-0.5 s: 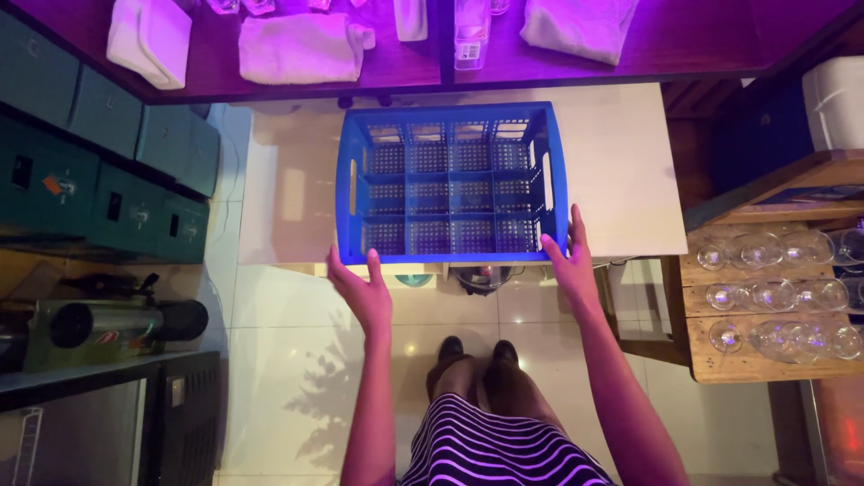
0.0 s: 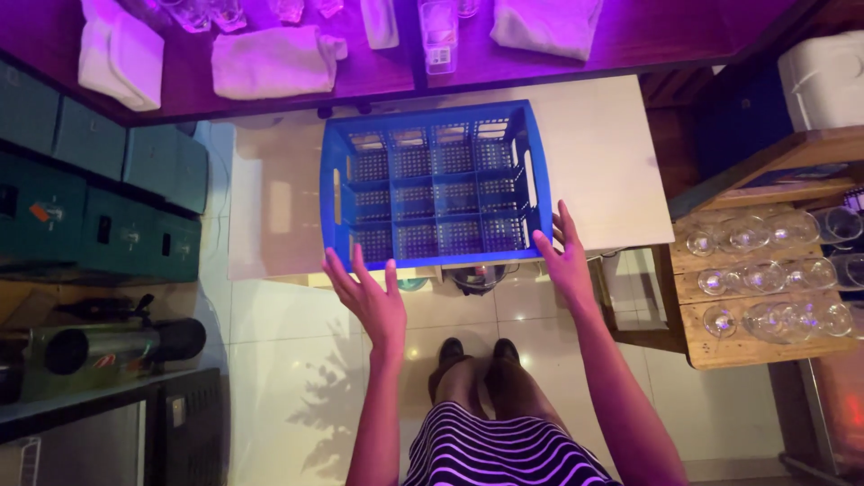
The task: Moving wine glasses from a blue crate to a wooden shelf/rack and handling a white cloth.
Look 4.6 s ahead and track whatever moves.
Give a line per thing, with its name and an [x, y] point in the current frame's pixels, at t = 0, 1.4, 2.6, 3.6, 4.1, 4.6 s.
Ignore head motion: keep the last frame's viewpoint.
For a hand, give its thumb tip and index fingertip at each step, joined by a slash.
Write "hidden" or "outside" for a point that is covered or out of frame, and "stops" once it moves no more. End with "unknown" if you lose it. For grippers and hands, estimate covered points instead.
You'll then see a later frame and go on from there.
blue plastic crate: [435, 186] [398, 198] [548, 190] [554, 177] stops
left hand: [392, 261]/[356, 245] [401, 274]/[391, 267] [459, 242]/[443, 220] [493, 222]/[470, 201] [415, 202]/[396, 184] [243, 141]/[225, 121]
right hand: [536, 233]/[563, 201] [504, 243]/[512, 211] [664, 252]/[684, 231] [651, 219]/[674, 188] [514, 175]/[519, 134] [312, 131]/[298, 83]

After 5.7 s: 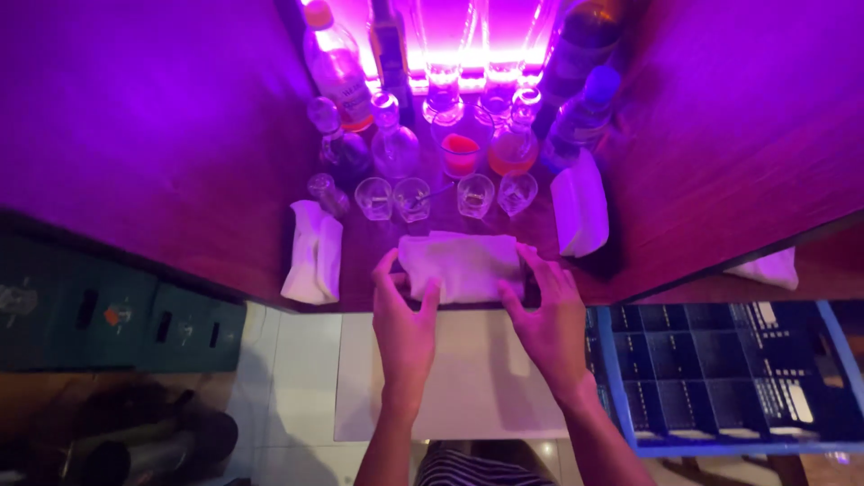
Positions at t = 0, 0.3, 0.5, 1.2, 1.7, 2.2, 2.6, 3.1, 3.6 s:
folded white cloth: [459, 267] [460, 268] [459, 274] [567, 391] outside outside outside outside outside
left hand: [437, 283]/[395, 250] [441, 283]/[403, 246] [437, 285]/[402, 246] [553, 400]/[561, 328] outside outside outside outside outside
right hand: [499, 286]/[520, 244] [505, 280]/[524, 237] [510, 283]/[526, 240] [644, 399]/[660, 369] outside outside outside outside outside

